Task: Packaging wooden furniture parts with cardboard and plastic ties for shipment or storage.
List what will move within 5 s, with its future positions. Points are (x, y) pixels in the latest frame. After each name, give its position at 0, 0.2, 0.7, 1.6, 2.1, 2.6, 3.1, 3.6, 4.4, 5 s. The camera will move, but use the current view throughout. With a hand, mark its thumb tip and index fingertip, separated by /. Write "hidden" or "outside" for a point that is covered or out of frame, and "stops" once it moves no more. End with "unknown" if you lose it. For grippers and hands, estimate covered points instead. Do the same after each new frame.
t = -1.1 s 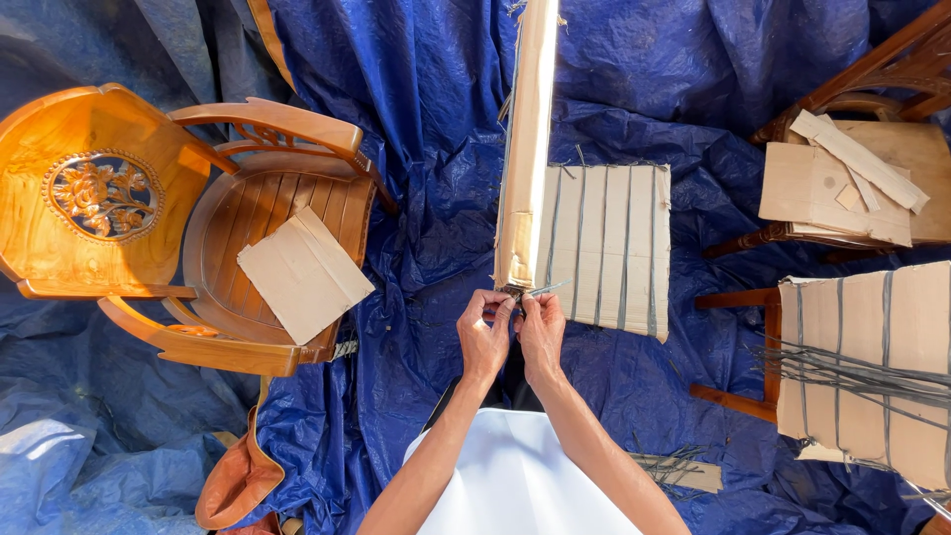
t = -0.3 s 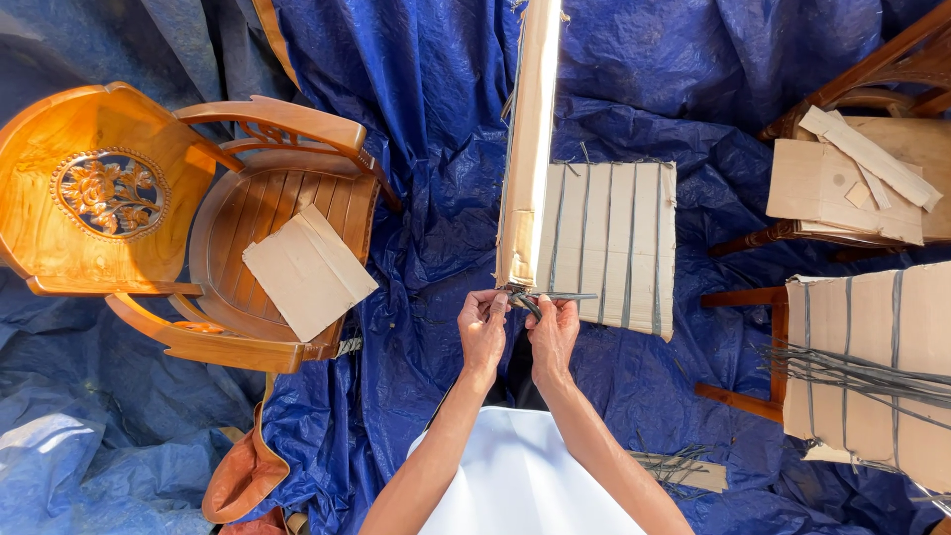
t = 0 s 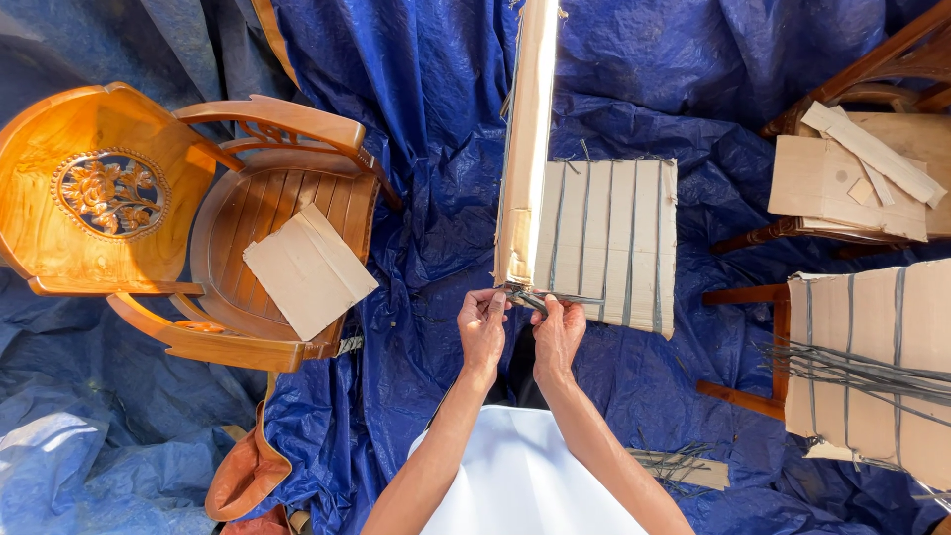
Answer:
gray plastic tie: hidden hidden hidden hidden hidden hidden outside outside outside (779, 371)
left hand: (502, 293)/(502, 295) (500, 291)/(500, 294) (508, 294)/(503, 289) (498, 291)/(493, 292) (495, 288)/(491, 288) (490, 309)/(492, 310) (597, 352)/(595, 353) outside (873, 455)/(839, 442) (626, 361)/(615, 385)
right hand: (550, 293)/(544, 293) (552, 292)/(548, 294) (551, 289)/(538, 290) (572, 294)/(553, 299) (572, 294)/(554, 298) (647, 326)/(641, 328) (937, 451)/(935, 449) outside (906, 481)/(908, 478) (815, 380)/(808, 403)

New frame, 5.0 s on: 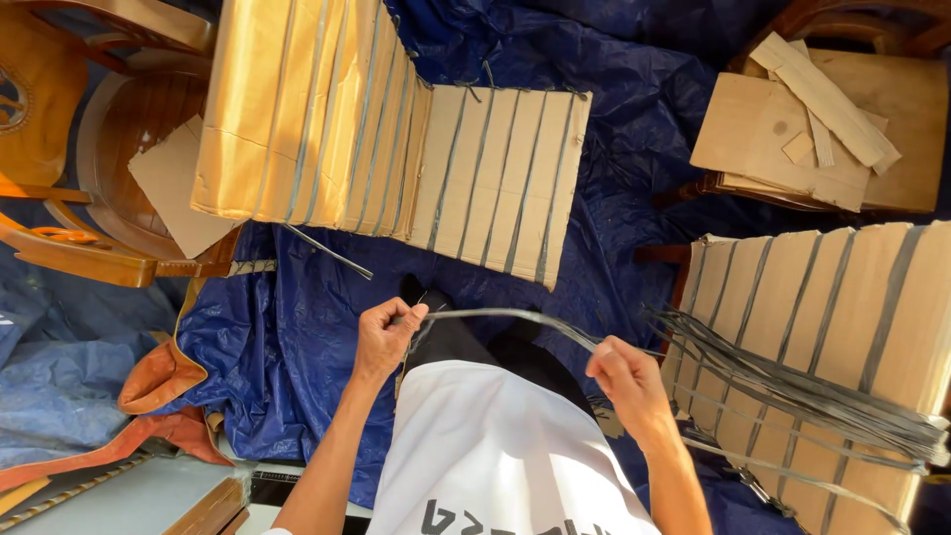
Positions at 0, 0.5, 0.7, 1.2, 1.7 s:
gray plastic tie: (572, 333) (493, 346) (430, 298) (457, 184) (414, 103)
left hand: (423, 307)/(412, 329) (391, 284)/(378, 300) (339, 278)/(320, 291) (281, 176)/(287, 173) outside
right hand: (599, 347)/(587, 369) (403, 305)/(406, 302) (478, 245)/(457, 264) (537, 48)/(534, 45) (381, 2)/outside

